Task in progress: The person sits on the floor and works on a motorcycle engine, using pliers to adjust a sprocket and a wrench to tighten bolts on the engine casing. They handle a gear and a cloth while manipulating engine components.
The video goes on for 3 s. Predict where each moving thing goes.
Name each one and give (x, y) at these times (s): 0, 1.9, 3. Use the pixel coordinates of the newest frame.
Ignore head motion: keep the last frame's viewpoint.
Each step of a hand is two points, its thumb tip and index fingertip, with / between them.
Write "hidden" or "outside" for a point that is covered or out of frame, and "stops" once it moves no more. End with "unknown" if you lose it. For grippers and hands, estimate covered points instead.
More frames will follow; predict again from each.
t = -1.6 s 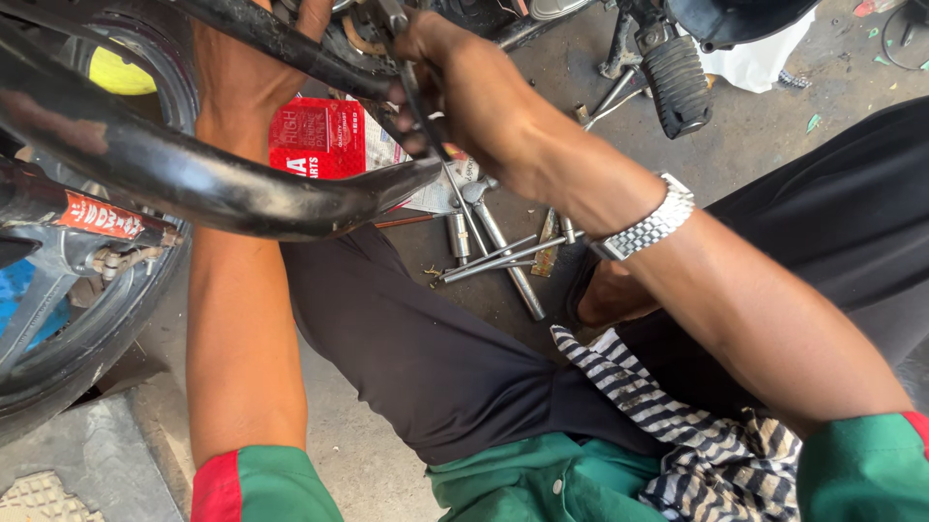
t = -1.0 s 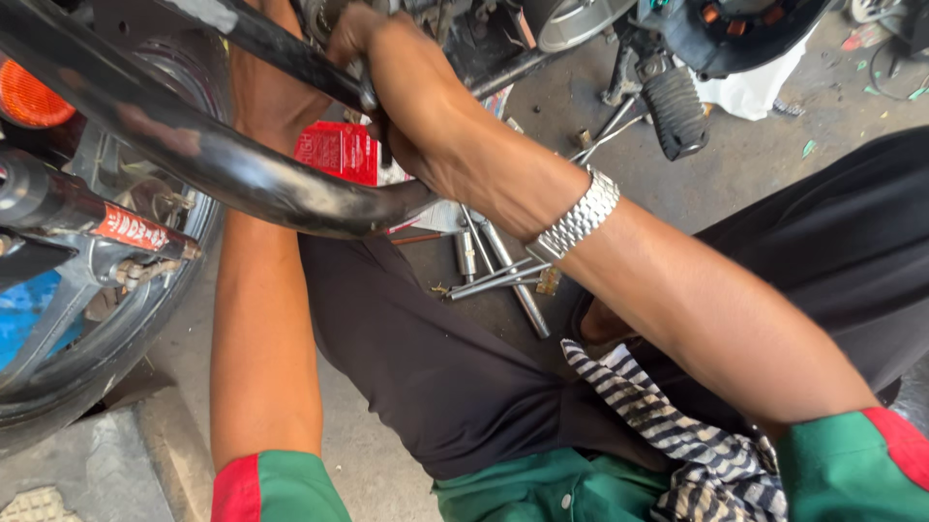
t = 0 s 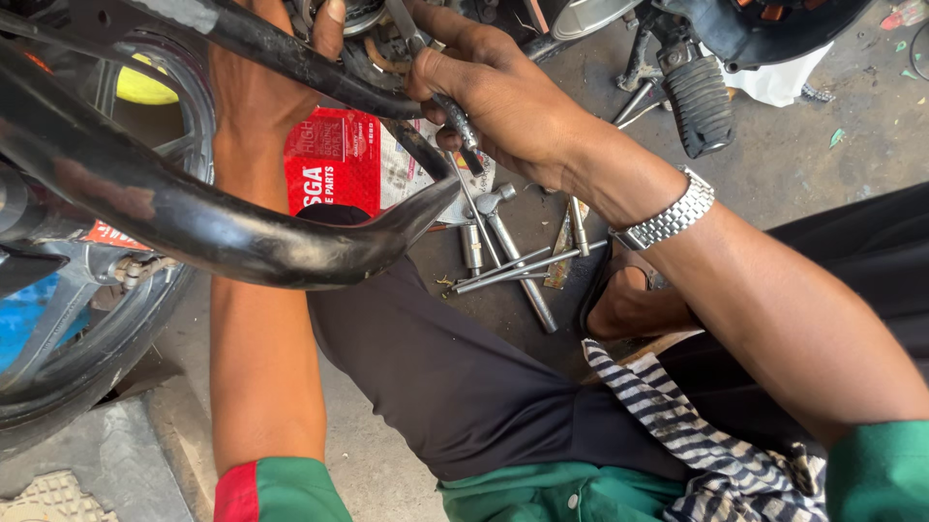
metal pliers: (436, 87) (528, 279) (528, 279)
round steel flywheel rotor: (589, 15) (589, 15) outside
left hand: (332, 17)/outside (324, 47)/outside (296, 64)/outside
right hand: (409, 73)/(401, 1) (498, 170)/(514, 177) (520, 31)/outside

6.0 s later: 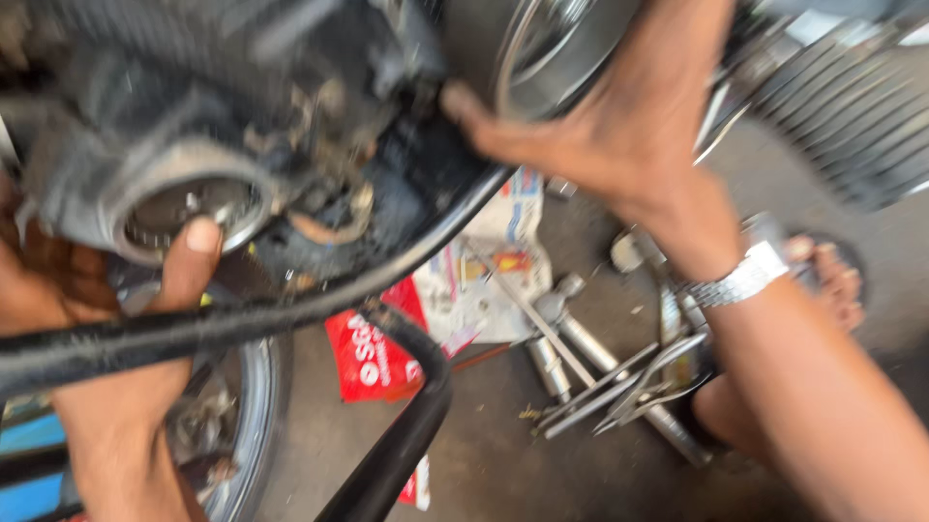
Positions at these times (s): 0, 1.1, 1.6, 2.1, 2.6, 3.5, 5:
round steel flywheel rotor: (540, 51) (535, 2) outside outside outside outside outside
left hand: (209, 238)/(26, 172) (147, 214)/outside (200, 159)/(53, 113) (213, 147)/(83, 108) (213, 176)/(103, 142) (169, 222)/(99, 180) (152, 209)/(54, 171)
right hand: (511, 110)/outside (457, 108)/outside (491, 99)/outside (497, 102)/outside (486, 95)/outside (491, 99)/outside (475, 118)/outside

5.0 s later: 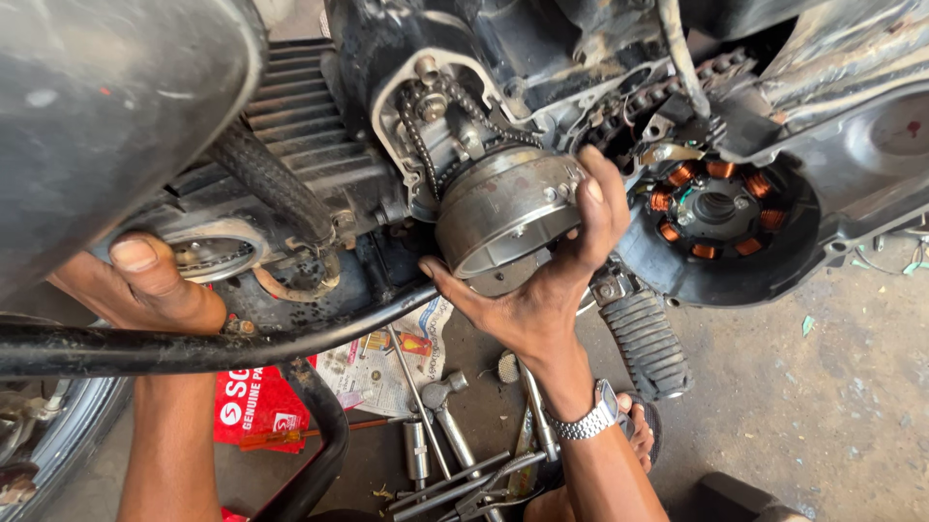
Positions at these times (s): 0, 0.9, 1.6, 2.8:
left hand: (145, 254)/(42, 171) (137, 257)/(71, 172) (133, 257)/(71, 174) (135, 257)/(96, 192)
right hand: (428, 261)/(592, 186) (438, 255)/(571, 186) stops

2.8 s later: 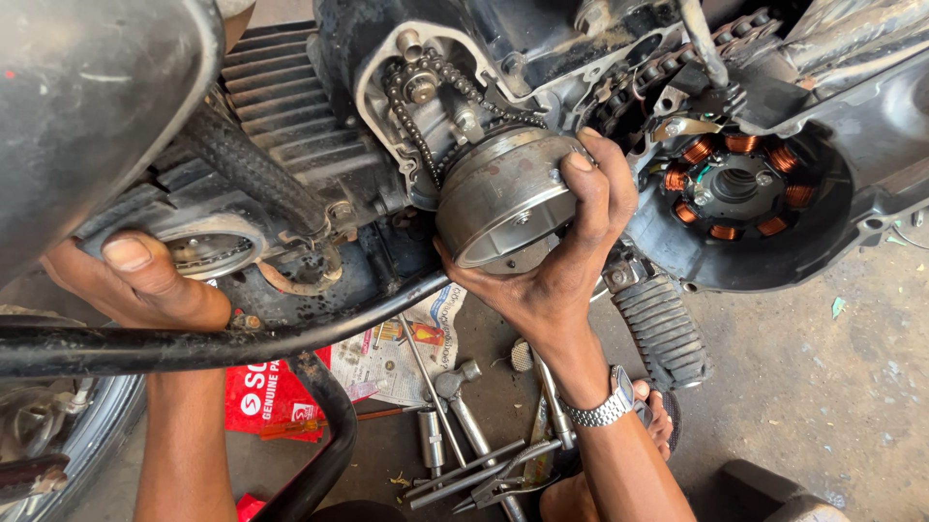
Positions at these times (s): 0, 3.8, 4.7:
left hand: (136, 252)/(100, 189) (488, 493)/(488, 442) (457, 469)/(463, 462)

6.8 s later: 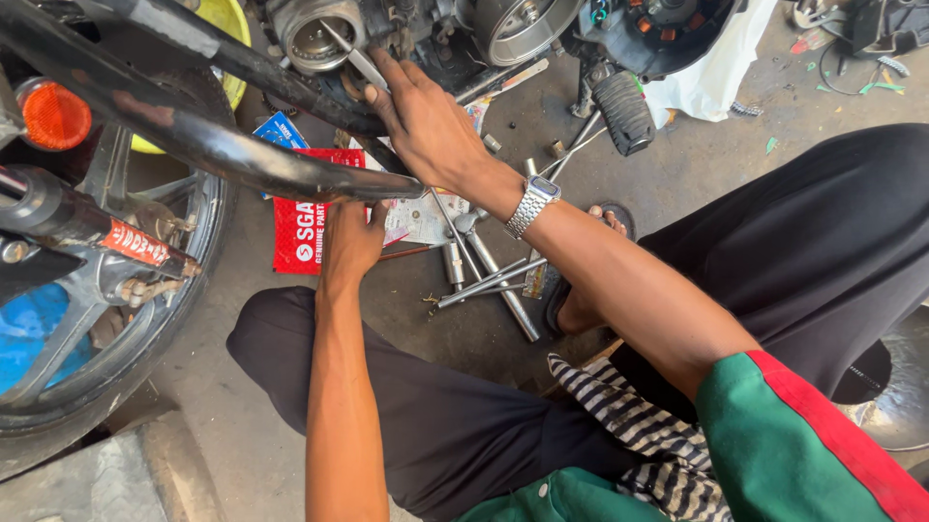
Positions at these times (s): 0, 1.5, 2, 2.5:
left hand: (384, 201)/(382, 197) (429, 172)/(427, 167) (426, 131)/(418, 123) (427, 139)/(420, 133)
right hand: (370, 92)/(377, 48) (486, 293)/(487, 265) (495, 289)/(493, 278) (496, 281)/(497, 276)

